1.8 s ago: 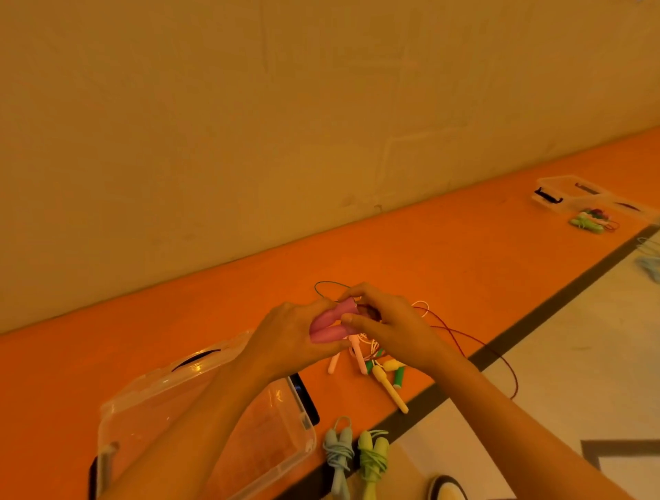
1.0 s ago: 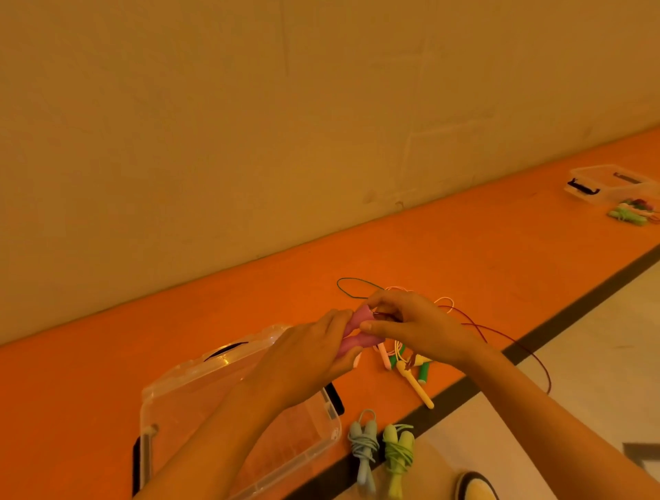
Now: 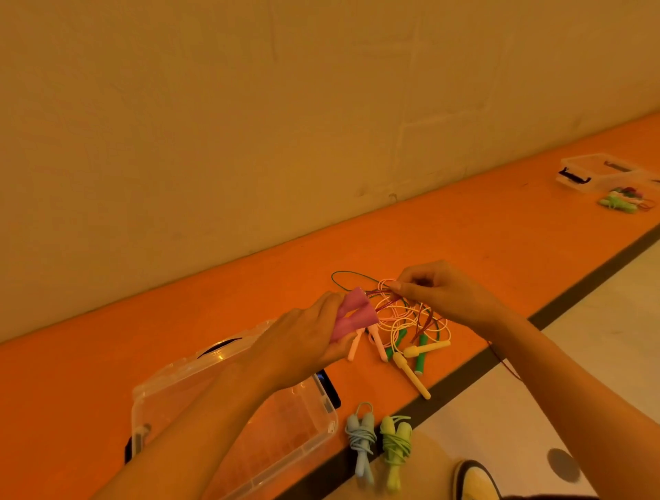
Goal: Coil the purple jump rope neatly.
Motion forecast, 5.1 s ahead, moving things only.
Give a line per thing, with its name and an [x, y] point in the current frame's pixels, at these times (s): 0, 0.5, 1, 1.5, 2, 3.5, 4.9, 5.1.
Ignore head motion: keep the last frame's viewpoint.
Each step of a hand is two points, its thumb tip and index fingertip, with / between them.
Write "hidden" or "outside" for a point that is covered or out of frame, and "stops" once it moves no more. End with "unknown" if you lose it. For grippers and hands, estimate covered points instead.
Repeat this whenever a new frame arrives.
purple jump rope: [353, 315] [319, 288] [290, 259] [325, 274] [313, 276] [305, 290] [313, 299] [305, 291]
left hand: [356, 330]/[347, 293] [331, 305]/[318, 274] [304, 264]/[301, 262] [337, 276]/[335, 281] [329, 282]/[319, 280] [316, 303]/[310, 267] [327, 284]/[331, 293] [317, 271]/[322, 278]
right hand: [392, 282]/[390, 296] [427, 269]/[417, 280] [377, 312]/[368, 326] [362, 338]/[356, 349] [380, 337]/[378, 339] [424, 281]/[426, 291] [369, 369]/[360, 369] [373, 353]/[360, 352]

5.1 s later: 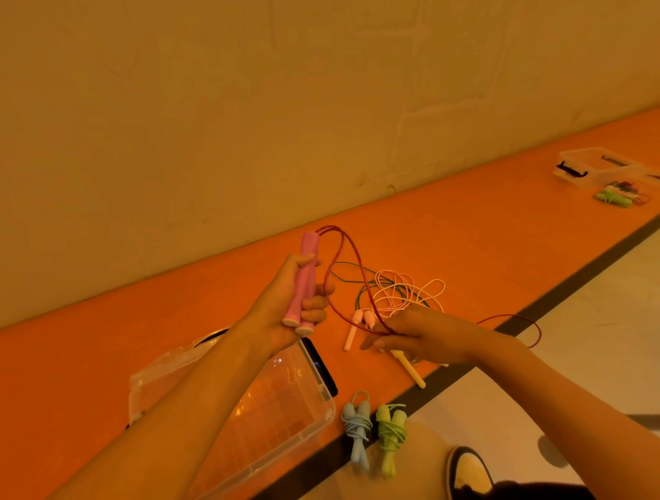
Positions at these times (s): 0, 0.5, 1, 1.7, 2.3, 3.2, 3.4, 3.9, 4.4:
purple jump rope: [305, 280] [330, 292] [343, 298] [339, 276] [296, 254] [348, 310] [357, 318] [384, 338] [380, 330]
left hand: [317, 260]/[322, 268] [342, 269]/[368, 283] [359, 284]/[368, 296] [351, 283]/[346, 265] [313, 259]/[295, 244] [358, 311]/[353, 292] [369, 317]/[368, 309] [390, 355]/[406, 339] [382, 348]/[401, 325]
right hand: [373, 343]/[359, 341] [374, 365]/[368, 377] [382, 361]/[381, 377] [385, 343]/[393, 352] [393, 314]/[390, 327] [418, 266]/[419, 262] [415, 262]/[414, 259] [404, 271]/[404, 271] [406, 285]/[409, 287]

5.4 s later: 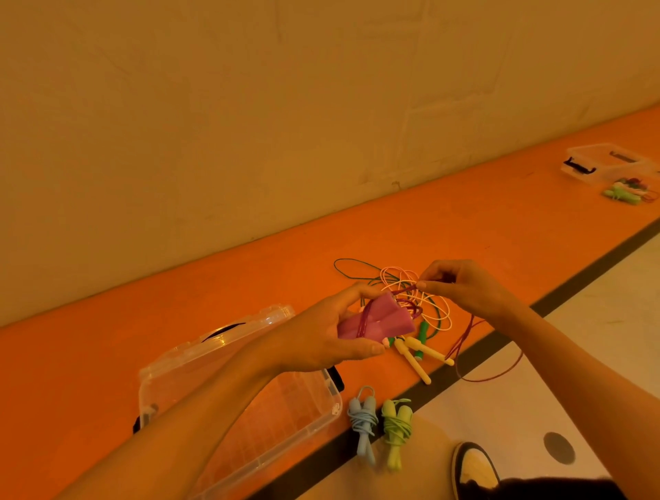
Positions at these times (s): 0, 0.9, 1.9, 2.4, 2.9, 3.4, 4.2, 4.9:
purple jump rope: [375, 321] [388, 347] [311, 260] [288, 266] [377, 319] [414, 344] [388, 351] [325, 280]
left hand: [378, 347]/[387, 302] [405, 370]/[413, 306] [332, 267]/[316, 235] [302, 273]/[287, 251] [370, 308]/[374, 293] [431, 351]/[419, 317] [392, 360]/[402, 319] [331, 284]/[333, 263]
right hand: [419, 285]/[417, 285] [424, 279]/[422, 280] [416, 330]/[408, 331] [381, 351]/[370, 341] [381, 269]/[377, 269] [388, 252]/[387, 257] [405, 291]/[405, 294] [429, 290]/[418, 286]

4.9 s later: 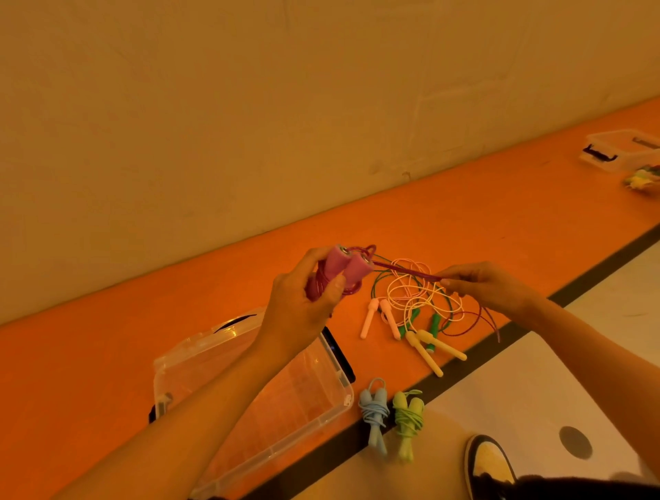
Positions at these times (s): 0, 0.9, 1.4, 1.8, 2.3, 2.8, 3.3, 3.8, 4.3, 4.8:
purple jump rope: [337, 271] [310, 279] [378, 313] [423, 334] [422, 349] [381, 319] [395, 356] [382, 337] [378, 337] [358, 313]
left hand: [345, 274]/[346, 252] [323, 276]/[304, 279] [375, 300]/[371, 303] [451, 349]/[423, 317] [435, 365]/[416, 320] [387, 332]/[398, 280] [398, 367]/[403, 315] [388, 351]/[392, 305] [394, 352]/[388, 308] [374, 331]/[370, 292]
right hand: [443, 281]/[432, 277] [386, 315]/[378, 312] [400, 271]/[401, 264] [397, 258]/[403, 256] [414, 276]/[426, 269] [428, 284]/[419, 285] [426, 276]/[419, 275] [437, 282]/[435, 280] [446, 286]/[444, 287] [461, 291]/[454, 295]

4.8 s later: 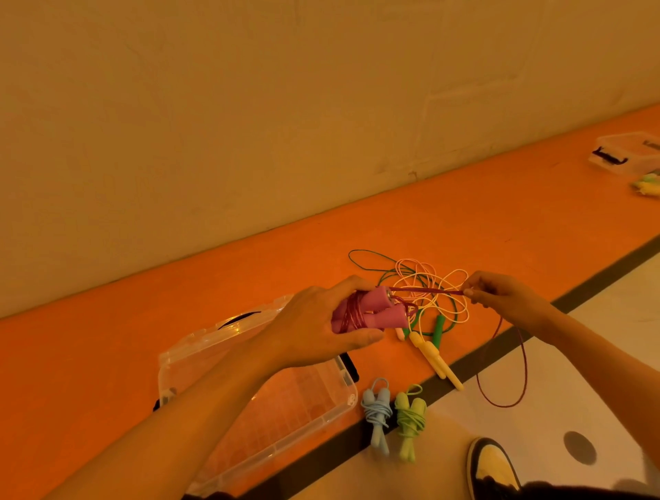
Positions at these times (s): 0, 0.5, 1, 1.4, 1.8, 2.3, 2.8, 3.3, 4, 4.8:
purple jump rope: [365, 312] [305, 251] [306, 270] [366, 308] [392, 340] [416, 351] [392, 347] [423, 388] [392, 360] [300, 258]
left hand: [383, 332]/[378, 292] [323, 253]/[309, 242] [322, 271]/[301, 259] [362, 296]/[357, 296] [409, 358]/[390, 315] [438, 371]/[421, 282] [408, 362]/[412, 313] [440, 408]/[445, 354] [407, 377]/[409, 331] [319, 256]/[306, 248]
right hand: [469, 293]/[461, 296] [421, 332]/[429, 335] [393, 301]/[393, 302] [407, 227]/[410, 227] [407, 236]/[419, 239] [429, 248]/[447, 259] [461, 275]/[449, 268] [432, 255]/[424, 256] [455, 277]/[450, 281] [409, 335]/[414, 339]

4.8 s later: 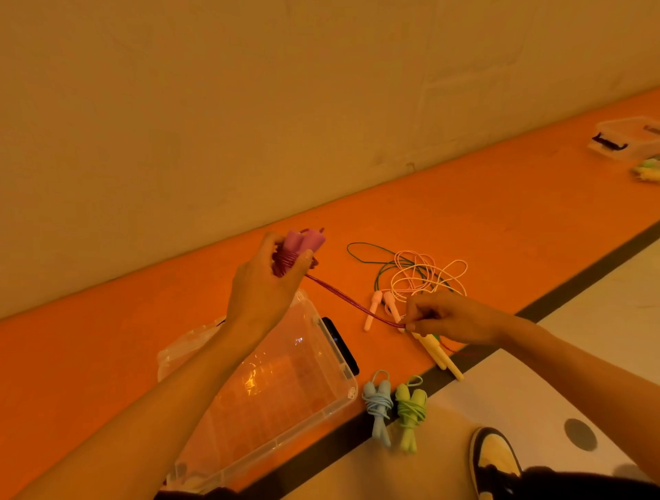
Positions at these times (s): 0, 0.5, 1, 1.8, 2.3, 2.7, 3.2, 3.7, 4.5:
purple jump rope: [295, 252] [316, 274] [419, 339] [441, 372] [396, 348] [374, 335] [390, 342] [328, 270] [339, 286]
left hand: [314, 249]/[301, 242] [318, 264]/[306, 271] [431, 357]/[409, 320] [455, 401]/[461, 330] [410, 369]/[406, 313] [387, 357]/[386, 300] [410, 365]/[406, 305] [351, 277]/[332, 246] [333, 274]/[326, 274]
right hand: [408, 327]/[413, 331] [384, 310]/[379, 308] [401, 242]/[402, 242] [387, 266]/[397, 277] [418, 286]/[419, 294] [445, 261]/[437, 264] [432, 275]/[426, 279] [421, 313]/[411, 317] [375, 271]/[364, 270]

